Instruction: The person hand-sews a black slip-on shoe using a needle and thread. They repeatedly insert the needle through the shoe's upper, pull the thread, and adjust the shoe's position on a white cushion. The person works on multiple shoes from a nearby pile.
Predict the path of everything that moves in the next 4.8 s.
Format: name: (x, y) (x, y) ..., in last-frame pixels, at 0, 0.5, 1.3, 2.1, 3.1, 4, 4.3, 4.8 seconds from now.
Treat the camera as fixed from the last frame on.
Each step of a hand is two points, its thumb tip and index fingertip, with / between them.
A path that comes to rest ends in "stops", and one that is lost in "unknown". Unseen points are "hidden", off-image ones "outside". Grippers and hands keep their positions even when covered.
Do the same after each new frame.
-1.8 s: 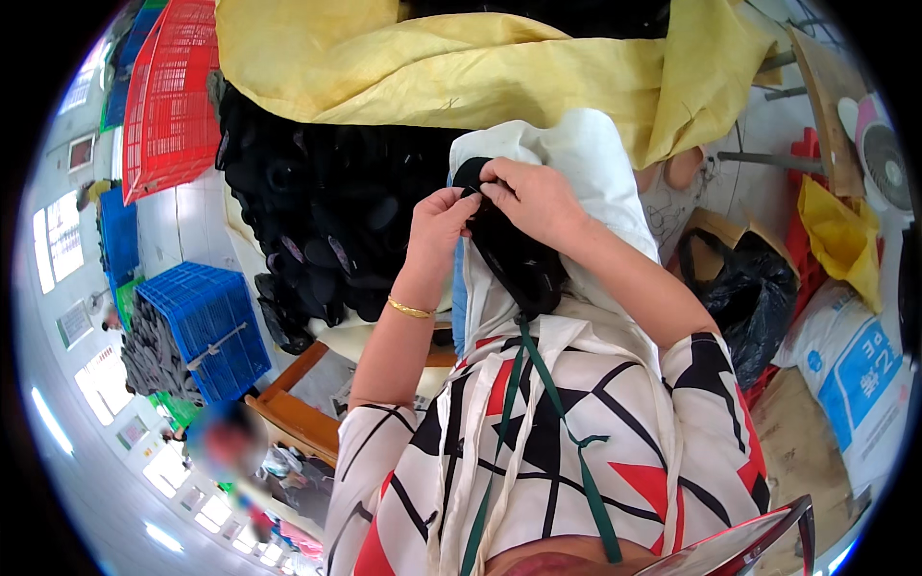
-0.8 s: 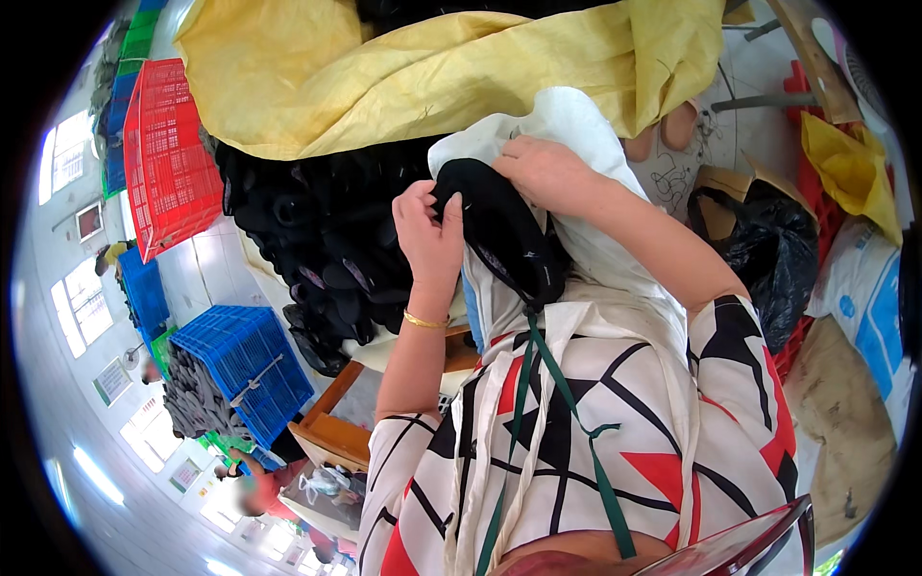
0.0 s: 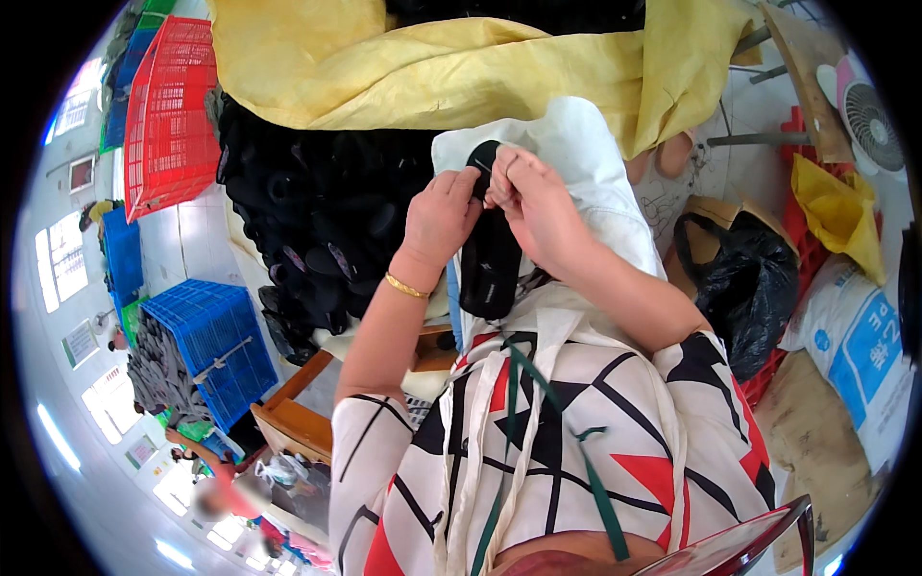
black slip-on shoe: (490, 248) (518, 266) (514, 273) (519, 265) stops
sewing needle with black thread: (487, 168) (573, 218) (533, 211) (602, 172) hidden (562, 192) (609, 166) (626, 173)
left hand: (473, 198)/(476, 173) (517, 208)/(514, 201) (523, 227)/(518, 227) (510, 222)/(508, 234) (541, 230)/(529, 238) (520, 224)/(520, 229) (527, 230)/(524, 229) (533, 217)/(526, 219)
right hand: (503, 158)/(504, 184) (568, 211)/(567, 214) (547, 217)/(546, 215) (602, 181)/(605, 176) (575, 351)/(570, 347) (566, 168)/(565, 175) (608, 162)/(606, 168) (636, 143)/(630, 143)

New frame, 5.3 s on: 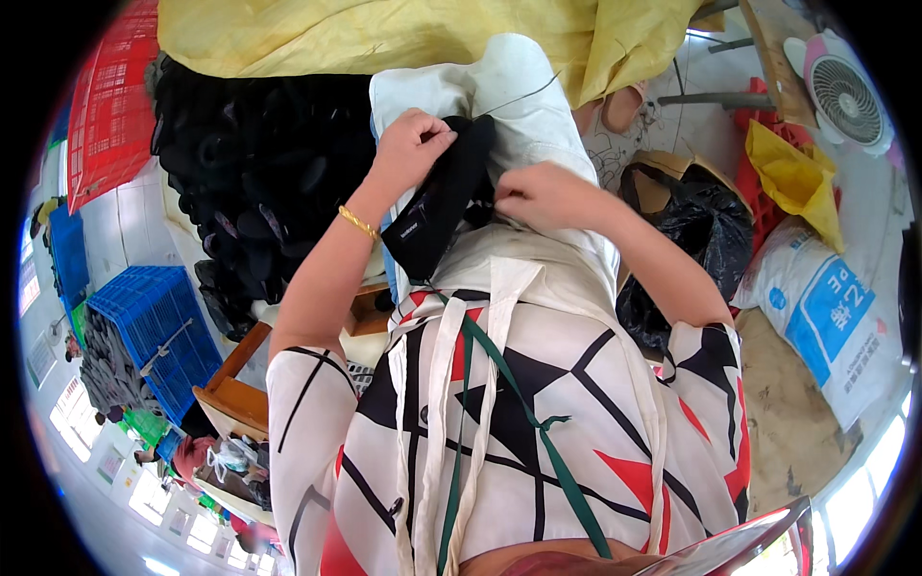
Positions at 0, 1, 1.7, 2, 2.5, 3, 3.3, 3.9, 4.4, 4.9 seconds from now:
black slip-on shoe: (444, 196) (453, 197) (452, 201) (451, 201) (453, 194) (467, 192) (475, 201) (431, 142) (424, 167) hidden
scissors on a green strap: hidden (500, 174) (428, 114) (428, 115) (459, 160) (546, 193) stops
sewing needle with black thread: hidden hidden hidden hidden hidden (526, 101) (629, 62) hidden hidden hidden
left hand: (451, 138)/(445, 137) (452, 135)/(451, 143) (452, 137)/(453, 143) (452, 137)/(454, 143) (450, 147)/(451, 152) (473, 175)/(471, 177) (486, 185)/(482, 187) (450, 177)/(446, 165) (439, 190)/(416, 197) (419, 160)/(415, 151)
right hand: (504, 205)/(505, 199) (511, 177)/(514, 164) (474, 146)/(492, 134) (474, 148)/(492, 135) (498, 206)/(520, 183) (537, 81)/(528, 88) (653, 47)/(647, 49) (491, 108)/(496, 118) (463, 152)/(472, 170) outside/(489, 3)

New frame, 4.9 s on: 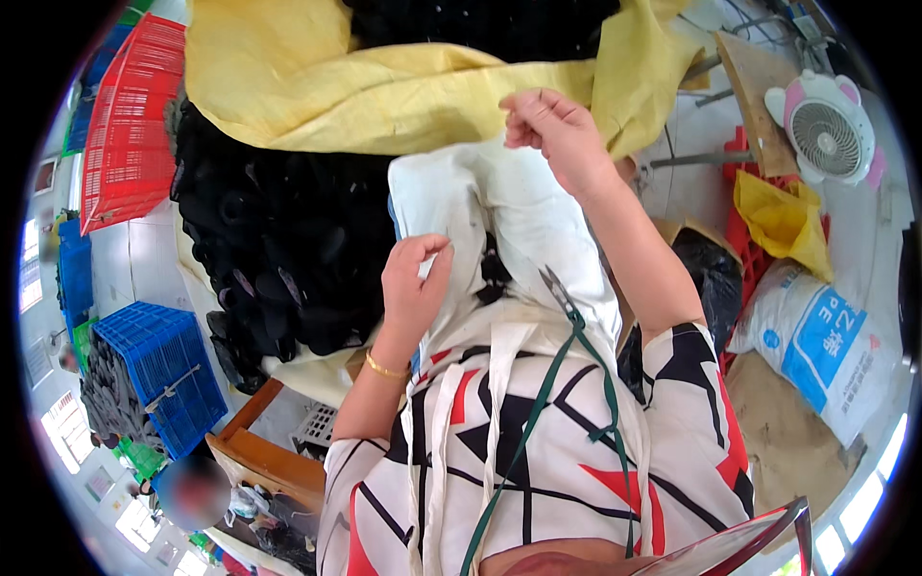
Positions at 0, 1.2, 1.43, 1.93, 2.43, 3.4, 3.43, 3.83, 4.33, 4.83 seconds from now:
small black bow with a bead: (493, 266) (478, 227) (474, 232) (473, 253) (469, 249) (482, 292) (482, 293) (482, 298) (485, 307) (477, 297)
left hand: (445, 253)/(441, 245) (445, 231)/(447, 230) (464, 240)/(467, 237) (473, 262)/(475, 252) (468, 252)/(473, 247) (476, 298)/(477, 281) (476, 299)/(477, 281) (478, 304)/(479, 287) (483, 317)/(482, 299) (479, 308)/(475, 294)
right hand: (524, 94)/(508, 110) (493, 220)/(486, 225) (491, 224)/(484, 230) (487, 255)/(486, 249) (481, 241)/(481, 241) (513, 285)/(500, 282) (513, 285)/(500, 282) (511, 290)/(497, 289) (500, 301)/(497, 297) (493, 286)/(489, 275)

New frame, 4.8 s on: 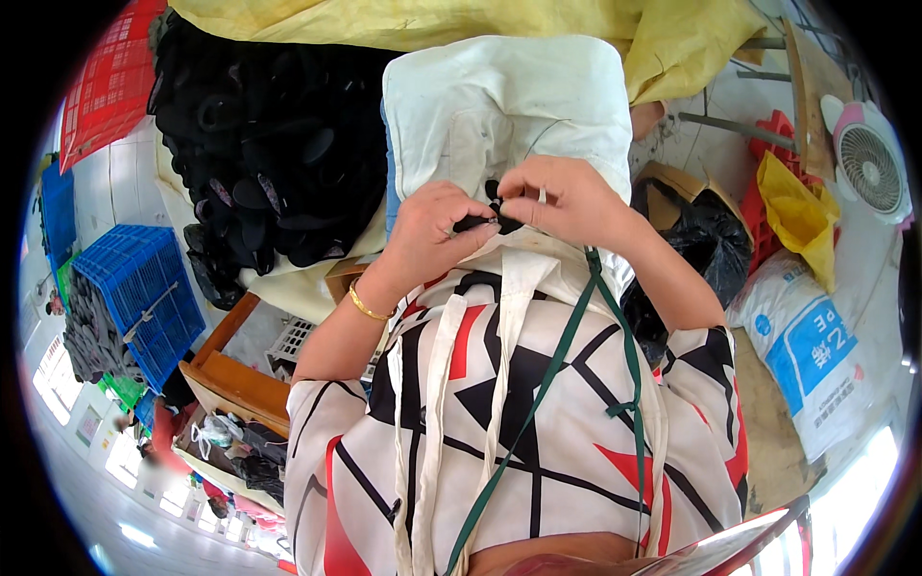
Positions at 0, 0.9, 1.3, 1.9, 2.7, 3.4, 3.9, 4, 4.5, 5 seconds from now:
black slip-on shoe: hidden hidden hidden (297, 122) (435, 184) (433, 187) (435, 190) (435, 189) (424, 194) (511, 156)
small black bow with a bead: (488, 222) (474, 199) (486, 160) (491, 158) (448, 208) (448, 201) (450, 205) (451, 205) (480, 191) (510, 178)
sewing needle with black thread: (500, 204) (557, 129) (498, 140) (503, 144) (450, 180) (452, 185) (454, 186) (455, 186) (503, 177) (553, 169)
left hand: (488, 234)/(486, 217) (474, 205)/(469, 196) (321, 145)/(318, 146) (308, 146)/(301, 137) (431, 188)/(432, 190) (430, 182)/(430, 189) (431, 185)/(433, 189) (431, 183)/(434, 188) (457, 192)/(456, 196) (516, 183)/(512, 173)
right hand: (510, 212)/(507, 197) (578, 108)/(577, 101) (507, 152)/(507, 152) (513, 153)/(512, 154) (461, 209)/(458, 197) (465, 192)/(464, 190) (464, 193)/(463, 189) (464, 194)/(464, 187) (465, 170)/(467, 159) (570, 148)/(559, 161)

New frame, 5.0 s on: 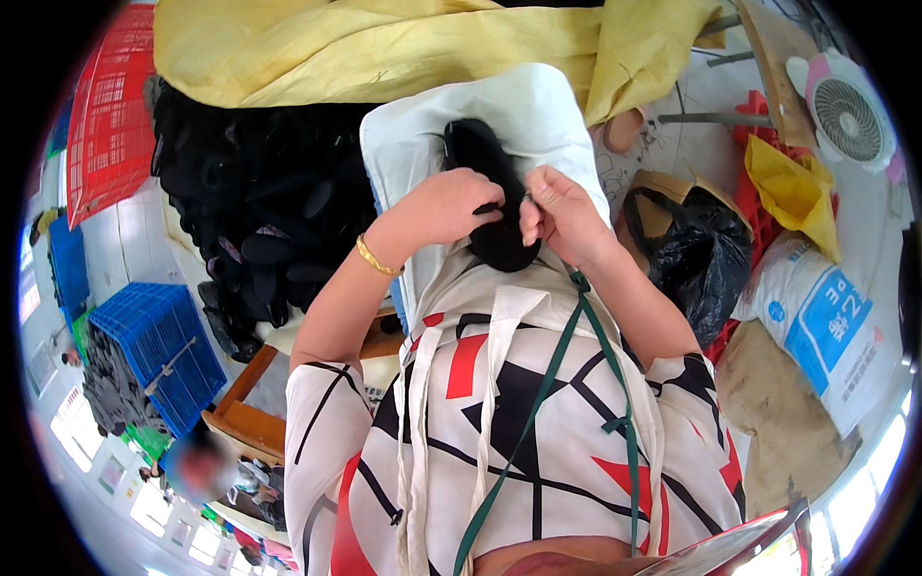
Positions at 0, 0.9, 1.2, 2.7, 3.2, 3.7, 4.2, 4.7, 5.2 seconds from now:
black slip-on shoe: (490, 190) (485, 194) (485, 194) (485, 194) (485, 194) (481, 197) (477, 208) stops
small black bow with a bead: (490, 210) (474, 235) (474, 230) (495, 244) (495, 244) (485, 237) (481, 246) (481, 259) (485, 273)
sewing needle with black thread: (527, 196) (527, 196) (486, 226) (499, 238) (490, 231) (492, 217) (484, 242) (501, 208) (610, 163)
left hand: (495, 215)/(491, 205) (465, 221)/(468, 217) (462, 216)/(474, 221) (485, 232)/(486, 232) (492, 236)/(494, 236) (485, 237)/(485, 232) (482, 254)/(477, 245) (484, 260)/(481, 254) (464, 287)/(480, 268)
right hand: (540, 174)/(532, 188) (539, 198)/(535, 197) (504, 234)/(500, 230) (504, 237)/(507, 247) (490, 227)/(498, 217) (496, 220)/(495, 217) (493, 240)/(494, 239) (511, 193)/(510, 204) (617, 149)/(606, 153)

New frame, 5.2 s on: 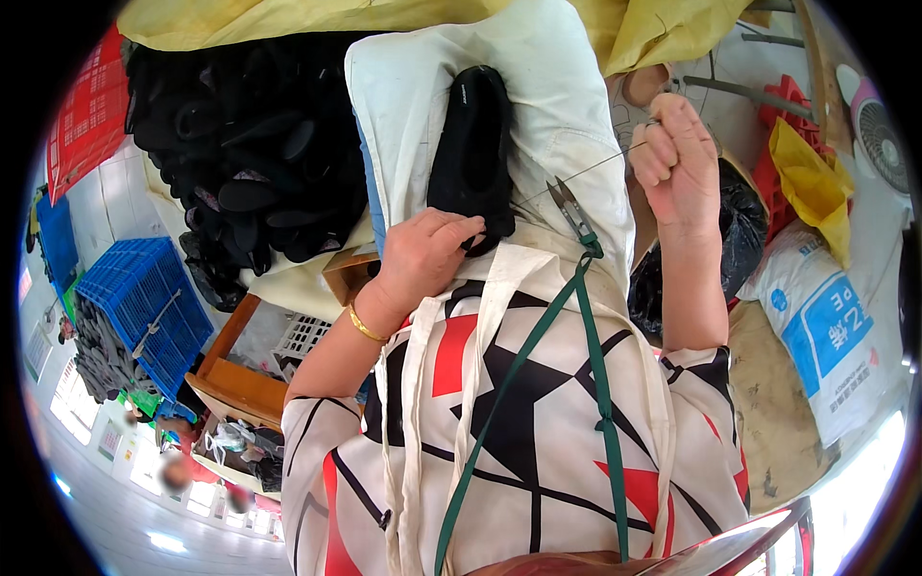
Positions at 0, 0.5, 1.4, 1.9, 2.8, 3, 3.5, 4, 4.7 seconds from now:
black slip-on shoe: (473, 158) (471, 157) (469, 153) (465, 144) (473, 156) (474, 154) (473, 155) (472, 153) (473, 130)
sewing needle with black thread: (651, 121) (482, 210) (462, 208) (450, 163) (484, 218) (484, 218) (480, 215) (461, 204) (452, 165)
left hand: (457, 245)/(477, 225) (459, 239)/(470, 226) (467, 240)/(476, 228) (460, 237)/(470, 225) (468, 227)/(462, 214) (468, 226)/(462, 214) (466, 227)/(457, 218) (456, 236)/(469, 216) (464, 235)/(469, 216)
right hand: (663, 106)/(649, 109) (505, 217)/(498, 210) (474, 202)/(476, 191) (448, 172)/(459, 177) (504, 222)/(502, 217) (507, 225)/(500, 220) (496, 227)/(500, 215) (475, 202)/(480, 199) (445, 149)/(452, 165)

